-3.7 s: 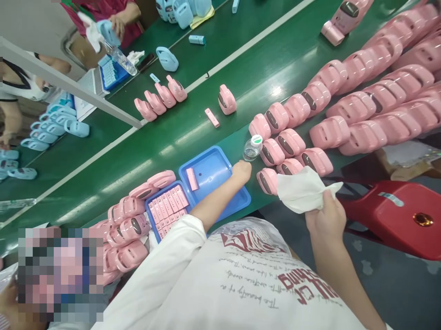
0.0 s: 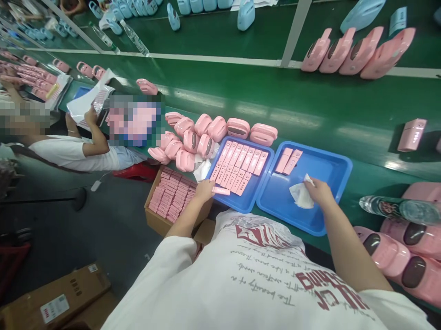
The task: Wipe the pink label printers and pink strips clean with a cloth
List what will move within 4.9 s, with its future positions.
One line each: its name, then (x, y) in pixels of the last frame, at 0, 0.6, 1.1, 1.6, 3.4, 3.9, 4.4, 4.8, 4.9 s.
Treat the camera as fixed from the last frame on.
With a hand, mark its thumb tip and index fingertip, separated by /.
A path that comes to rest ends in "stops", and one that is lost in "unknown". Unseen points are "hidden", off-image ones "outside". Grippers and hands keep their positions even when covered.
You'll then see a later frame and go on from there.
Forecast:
white cloth: (302, 193) (310, 191) (344, 192) (362, 198) (309, 211) (398, 188) (336, 179) (356, 202) (370, 213)
pink strip: (220, 191) (299, 205) hidden hidden (365, 192) (358, 204) (333, 194) (371, 205) (380, 209)
left hand: (215, 192)/(216, 188) (262, 183)/(274, 173) (297, 203)/(307, 202) (314, 220)/(310, 208) (291, 151)/(302, 170) (291, 157)/(311, 172) (285, 151)/(311, 167) (308, 162)/(323, 176) (330, 185)/(325, 178)
right hand: (305, 183)/(303, 180) (326, 188)/(320, 181) (369, 197)/(360, 190) (352, 200)/(340, 181) (351, 228)/(331, 206) (440, 204)/(439, 189) (339, 205)/(329, 185) (408, 199)/(386, 187) (421, 216)/(400, 202)

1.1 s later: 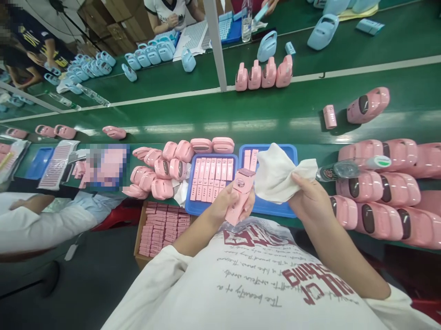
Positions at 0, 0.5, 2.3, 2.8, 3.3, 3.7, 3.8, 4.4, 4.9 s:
white cloth: (278, 174) (274, 175) (249, 197) (295, 161) (265, 167) (293, 179) (306, 184) (379, 253) (384, 248)
pink strip: (239, 196) (257, 193) (236, 171) (236, 180) (233, 179) (248, 178) (269, 179) hidden hidden
left hand: (237, 194)/(252, 191) (253, 203)/(255, 195) (228, 156)/(244, 167) (231, 160)/(250, 167) (229, 157)/(250, 163) (244, 160)/(262, 167) (267, 172)/(268, 168) (317, 193)/(317, 195) (323, 194)/(317, 189)
right hand: (291, 172)/(288, 169) (269, 178)/(259, 167) (278, 200)/(260, 188) (316, 163)/(311, 154) (272, 186)/(264, 172) (316, 165)/(305, 161) (331, 175)/(319, 169) (413, 258)/(402, 247) (414, 254)/(412, 239)

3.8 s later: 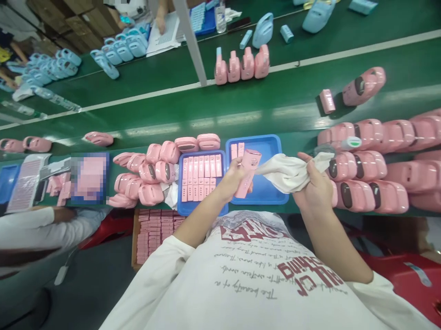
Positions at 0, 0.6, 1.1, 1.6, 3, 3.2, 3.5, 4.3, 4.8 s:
white cloth: (289, 172) (358, 225) (361, 220) (328, 194) (292, 196) (289, 195) (285, 185) (266, 174) (257, 160)
pink strip: (247, 173) hidden hidden (287, 154) (249, 154) (245, 151) stops
pink strip: hidden (213, 187) (213, 187) (213, 187) (213, 187) (213, 187) (213, 188) (214, 187) (234, 188)
left hand: (251, 165)/(252, 160) (301, 179)/(302, 180) (307, 179)/(301, 175) (284, 156)/(283, 152) (254, 161)/(251, 150) (250, 156)/(246, 149) (220, 190)/(215, 186) (208, 177)/(232, 174) (239, 198)/(247, 189)
right hand: (310, 160)/(299, 156) (384, 226)/(375, 217) (385, 222)/(383, 209) (349, 188)/(344, 179) (298, 187)/(297, 184) (295, 188)/(291, 182) (286, 180)/(289, 176) (270, 169)/(267, 163) (272, 154)/(265, 150)

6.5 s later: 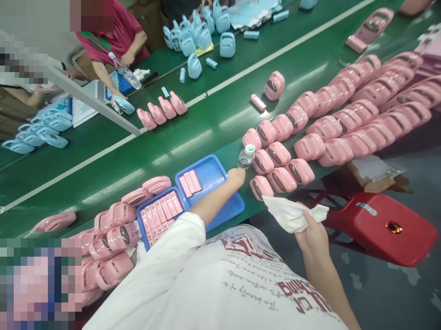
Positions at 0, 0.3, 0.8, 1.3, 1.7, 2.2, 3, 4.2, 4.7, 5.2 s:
white cloth: (291, 214) (282, 202) (218, 191) (179, 199) (238, 208) (270, 210) (268, 207) (188, 148) (210, 147) hidden
pink strip: hidden (217, 187) (161, 244) (173, 236) (151, 230) (143, 235) (140, 222) (173, 148) stops
pink label printer: (261, 188) (261, 188) (261, 188) (261, 188) (260, 190) (259, 192) (257, 193) (179, 140) stops
right hand: (302, 207)/(297, 203) (291, 195)/(282, 190) (222, 188)/(215, 176) (188, 241)/(169, 235) (243, 192)/(237, 191) (259, 196)/(267, 194) (263, 196)/(267, 194) (183, 142)/(186, 141) (205, 138)/(202, 133) unknown

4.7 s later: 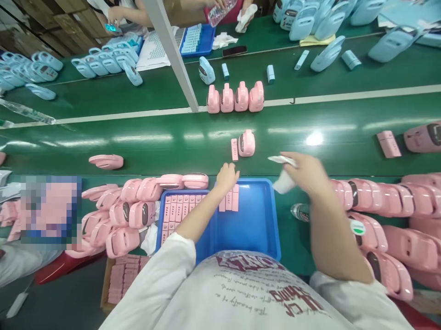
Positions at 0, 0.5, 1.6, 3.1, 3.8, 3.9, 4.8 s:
white cloth: (285, 175) hidden (299, 228) (284, 243) (269, 237) (263, 235) (245, 313)
pink strip: (235, 198) (239, 192) (255, 270) (239, 215) stops
pink strip: (203, 205) (203, 205) (203, 205) (207, 203) (209, 219) (208, 236) (197, 285)
left hand: (237, 172)/(234, 168) (243, 205)/(239, 187) (256, 266)/(263, 251) (212, 210)/(211, 202) (209, 227)/(209, 217) (210, 248)/(211, 231) (191, 264)/(219, 294)

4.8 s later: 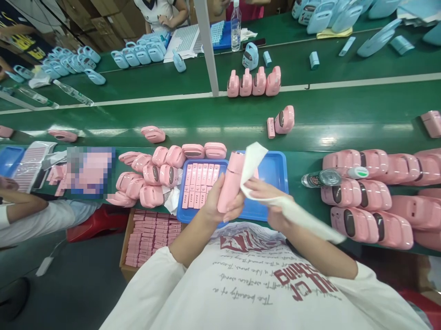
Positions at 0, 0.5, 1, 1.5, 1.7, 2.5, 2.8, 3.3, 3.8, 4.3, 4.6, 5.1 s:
white cloth: (269, 188) (292, 177) (271, 177) (300, 196) (330, 174) (303, 161) (295, 157) (259, 179) (311, 180) (286, 179) (259, 189) (249, 203)
pink strip: (231, 182) (242, 190) (241, 179) (240, 169) (249, 170) (253, 179) (259, 180) (257, 187) (252, 181) (253, 178) (247, 173) (245, 174)
left hand: (225, 171)/(247, 190) (232, 177)/(257, 199) unknown
right hand: (274, 202)/(253, 186) (337, 163)/(299, 157) (259, 216)/(252, 203) (297, 191)/(294, 181) (316, 171)/(322, 154) unknown

